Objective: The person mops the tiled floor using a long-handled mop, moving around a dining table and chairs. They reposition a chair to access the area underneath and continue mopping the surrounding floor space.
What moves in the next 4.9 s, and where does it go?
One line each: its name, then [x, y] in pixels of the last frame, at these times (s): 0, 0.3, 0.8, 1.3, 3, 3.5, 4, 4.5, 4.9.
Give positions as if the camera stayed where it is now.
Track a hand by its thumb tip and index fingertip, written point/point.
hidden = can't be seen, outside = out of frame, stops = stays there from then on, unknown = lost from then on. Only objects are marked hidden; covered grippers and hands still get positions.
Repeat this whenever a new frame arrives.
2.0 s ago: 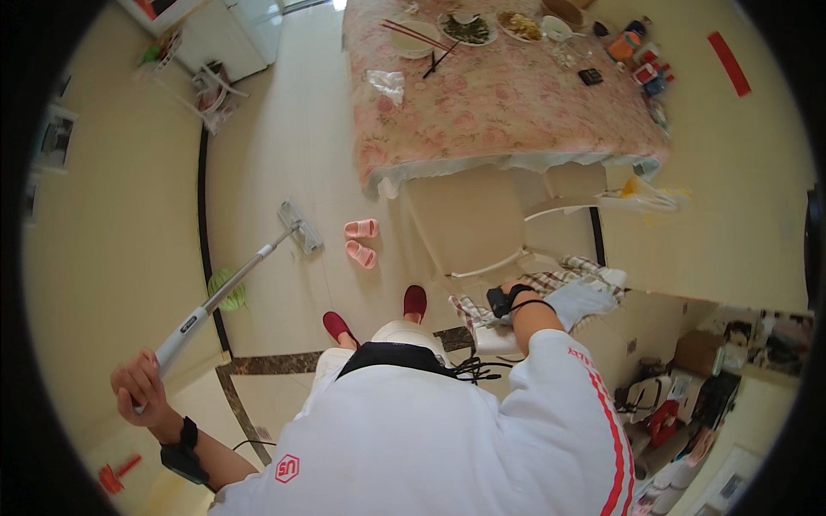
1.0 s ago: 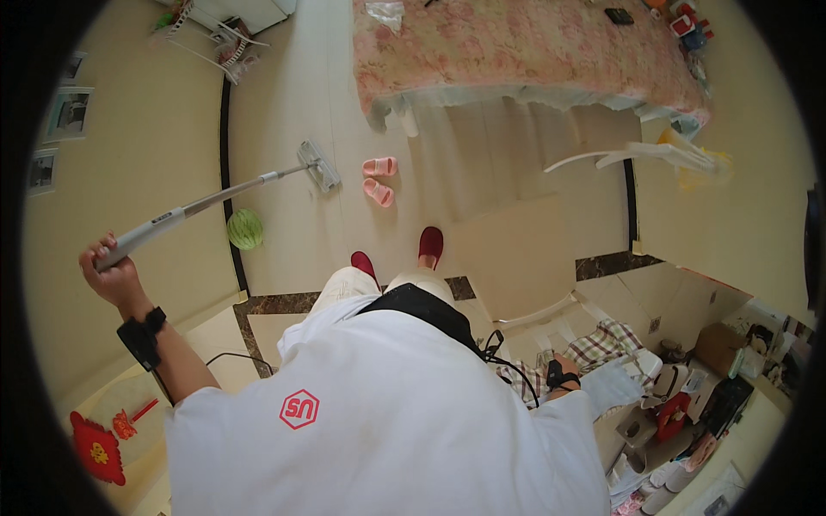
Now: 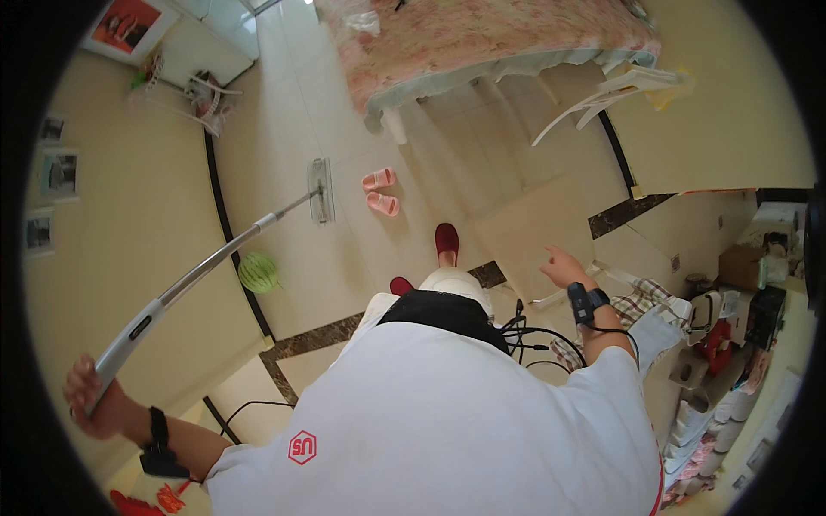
long-handled flat mop: [222, 254] [240, 252] [283, 248] [402, 149] [370, 250] [370, 208] [378, 186] [370, 266] [376, 276]
right hand: [543, 273]/[544, 250] [439, 275]/[435, 250] [375, 212]/[381, 236] [449, 132]/[451, 133] [369, 232]/[381, 232] [390, 183]/[391, 184] [400, 161]/[403, 162] [374, 253]/[387, 247] [374, 247]/[386, 241]

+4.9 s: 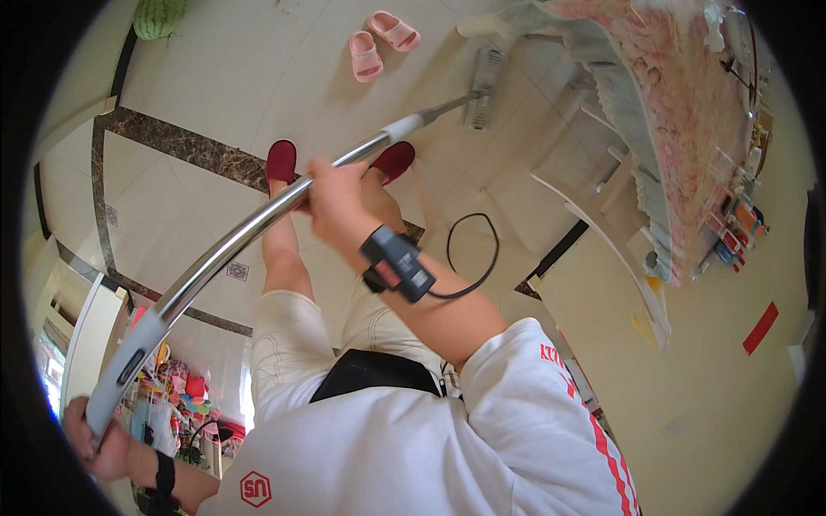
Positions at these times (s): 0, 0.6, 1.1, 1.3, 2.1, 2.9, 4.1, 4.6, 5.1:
long-handled flat mop: [277, 206] [353, 198] [433, 157] [341, 213] [435, 250] [392, 192] [533, 199] [244, 226] [216, 266]
right hand: [314, 161]/[336, 161] [406, 140]/[406, 145] [470, 108]/[473, 115] [392, 146]/[396, 152] [478, 137]/[478, 147] [422, 130]/[422, 131] [544, 167]/[545, 169] [314, 171]/[321, 178] [246, 217]/[278, 207]

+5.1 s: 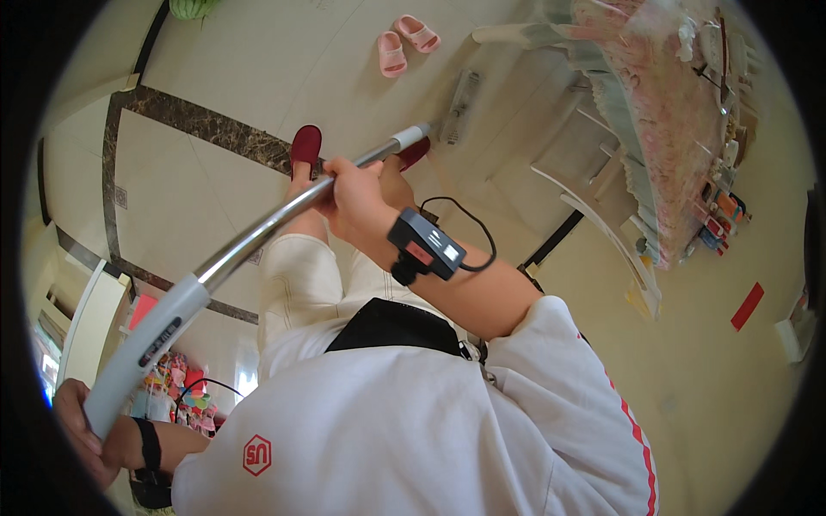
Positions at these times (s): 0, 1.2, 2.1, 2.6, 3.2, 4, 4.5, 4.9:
long-handled flat mop: [290, 209] [198, 245] [439, 272] [471, 205] [533, 331] [677, 360] [628, 429] [523, 505]
white chair draped with plaid cloth: [484, 245] [484, 245] [459, 315] [451, 310] [463, 296] [525, 229] [565, 161] [589, 184]
right hand: [330, 164]/[354, 161] [235, 188]/[236, 201] [434, 349]/[435, 349] [427, 353]/[425, 355] [442, 356]/[445, 358] [522, 291]/[521, 290] [580, 205]/[579, 207] [616, 220]/[616, 178]

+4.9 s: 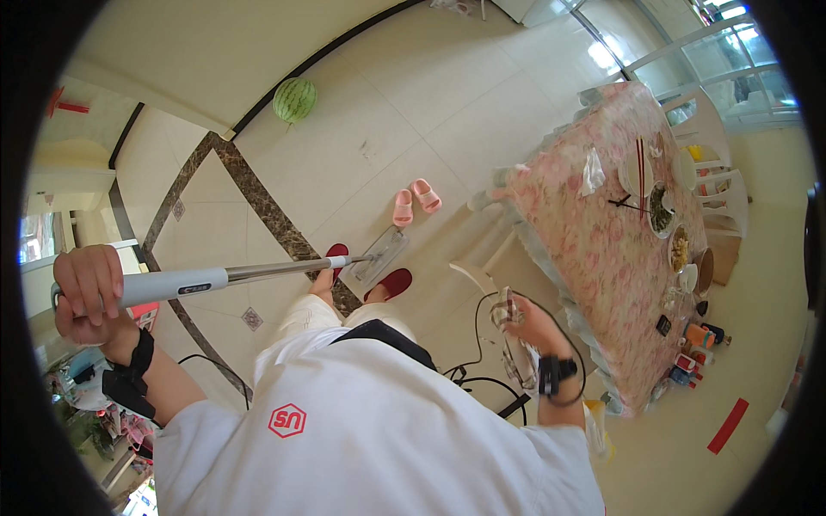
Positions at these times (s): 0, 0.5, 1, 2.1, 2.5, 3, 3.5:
long-handled flat mop: [284, 268] [262, 286] [270, 340] [329, 461] [446, 500] [509, 502] [507, 466]
white chair draped with plaid cloth: [510, 316] [513, 313] [512, 314] [530, 313] stops
left hand: [67, 298]/[78, 309] [66, 308]/[77, 313] [78, 360]/[85, 352] outside/[193, 489] outside outside outside
right hand: [509, 332]/[517, 302] [522, 360]/[533, 335] [517, 339]/[537, 320] [408, 391]/[427, 386] [420, 425]/[420, 413] [495, 437]/[486, 431] [505, 429]/[502, 429]

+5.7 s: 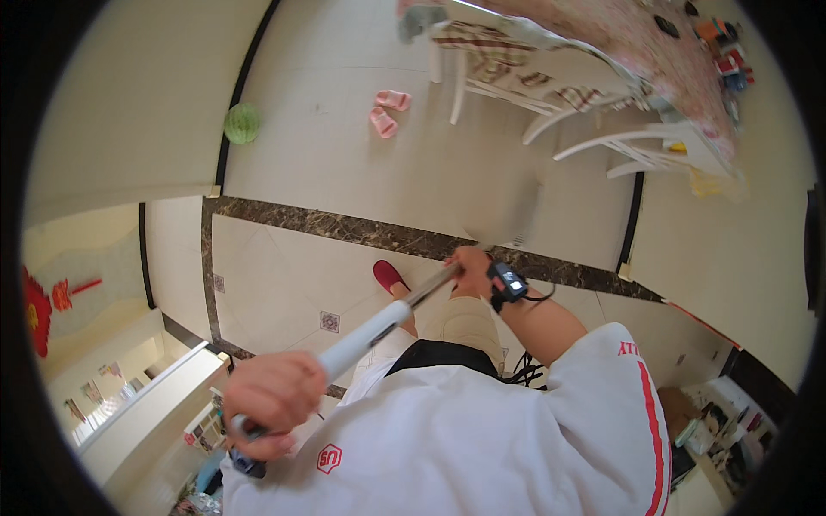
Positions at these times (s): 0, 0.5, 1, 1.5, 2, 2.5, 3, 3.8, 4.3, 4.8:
long-handled flat mop: [436, 281] [239, 308] [247, 251] [259, 200] [209, 199] [211, 140] [214, 93] outside outside [210, 16]
pink slipper: [392, 99] [392, 99] [392, 99] [286, 60] [423, 85] stops
pink slipper: [383, 121] [383, 121] [383, 121] [280, 77] [416, 102] stops
left hand: [297, 439]/[286, 430] [184, 467]/[182, 461] [166, 411]/[162, 406] [125, 325]/[129, 324] [83, 315]/[93, 318] [70, 275]/[90, 268] [104, 193]/[110, 191] outside/[179, 0] outside [150, 19]/[158, 21]
right hand: [451, 265]/[449, 262] [283, 268]/[285, 268] [298, 217]/[300, 219] [322, 186]/[328, 188] [267, 198]/[271, 198] [279, 137]/[284, 136] [282, 80]/[283, 79] outside outside [245, 29]/[246, 29]

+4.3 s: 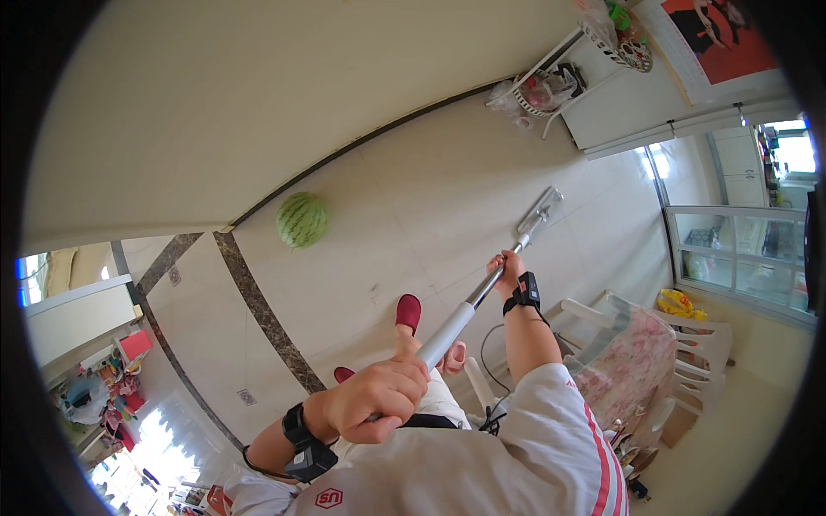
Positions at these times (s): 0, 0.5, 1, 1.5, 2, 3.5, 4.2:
long-handled flat mop: [488, 284] [378, 261] [273, 349] [272, 354] [286, 336] [284, 405] [369, 377]
left hand: [394, 422]/[396, 421] [278, 454]/[297, 460] outside outside outside outside outside
right hand: [502, 249]/[503, 256] [399, 222]/[401, 224] [294, 306]/[299, 304] [290, 276]/[300, 285] [303, 307]/[311, 298] [308, 353]/[330, 322] [412, 301]/[416, 305]

